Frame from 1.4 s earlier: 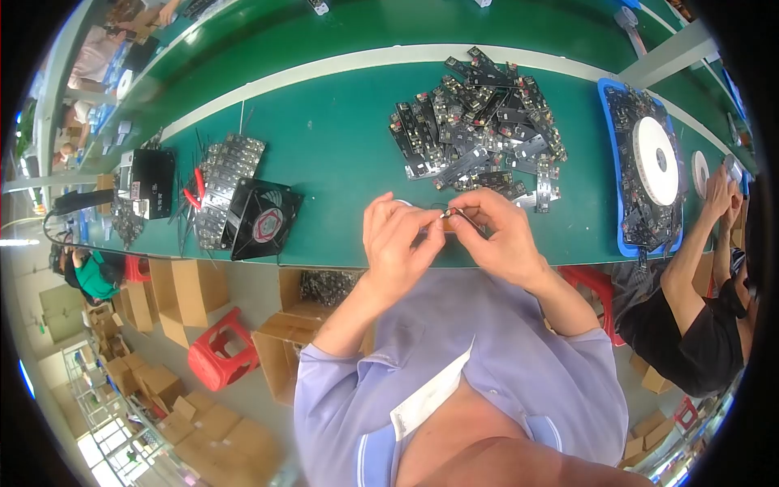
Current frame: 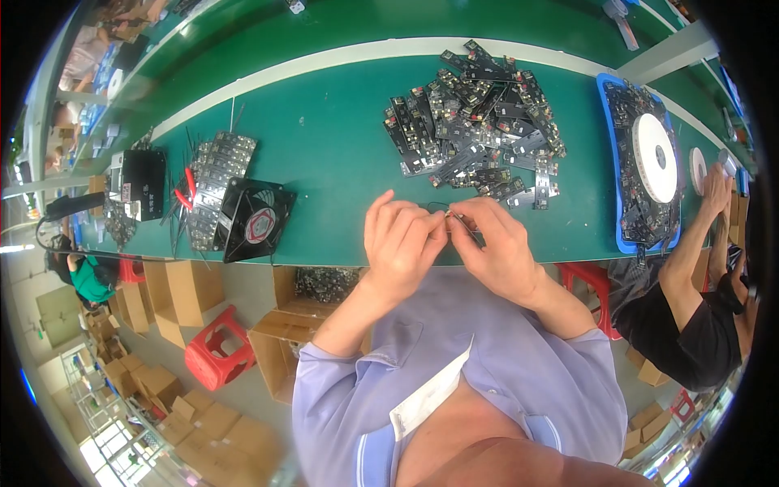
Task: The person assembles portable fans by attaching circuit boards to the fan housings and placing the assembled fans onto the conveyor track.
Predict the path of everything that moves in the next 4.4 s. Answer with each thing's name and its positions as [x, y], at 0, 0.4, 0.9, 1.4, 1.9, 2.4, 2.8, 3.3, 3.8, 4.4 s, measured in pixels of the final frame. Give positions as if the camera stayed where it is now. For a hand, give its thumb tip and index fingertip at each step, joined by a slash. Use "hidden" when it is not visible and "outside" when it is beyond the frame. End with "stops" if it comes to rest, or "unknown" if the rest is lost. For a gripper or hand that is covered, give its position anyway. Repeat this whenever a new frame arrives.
narrow black circuit board with wire: [467, 224] [467, 224] [468, 222] [468, 225] [467, 226] [461, 226] [472, 220] [453, 232] [459, 237] [461, 239]
left hand: [436, 221]/[439, 216] [437, 221]/[440, 214] [437, 220]/[441, 213] [438, 222]/[439, 219] [439, 223]/[440, 221] [436, 222]/[438, 218] [411, 254]/[426, 240] [429, 242]/[424, 230] [427, 238]/[430, 230] [416, 228]/[412, 218]
right hand: [454, 222]/[456, 206] [455, 221]/[455, 205] [455, 220]/[455, 204] [451, 224]/[454, 209] [451, 226]/[454, 213] [448, 227]/[450, 214] [460, 216]/[462, 205] [442, 233]/[441, 219] [447, 236]/[445, 220] [449, 236]/[446, 219]

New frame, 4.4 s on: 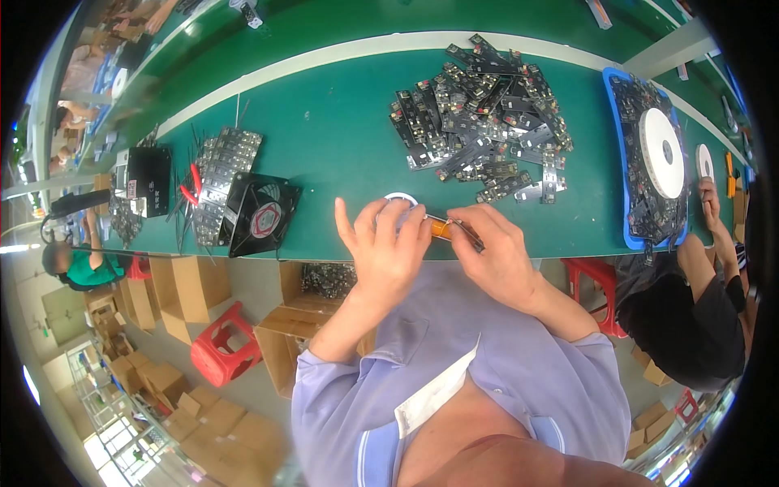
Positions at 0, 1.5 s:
narrow black circuit board with wire: [469, 233] [454, 226]
left hand: [423, 222]/[419, 211] [429, 225]/[432, 220]

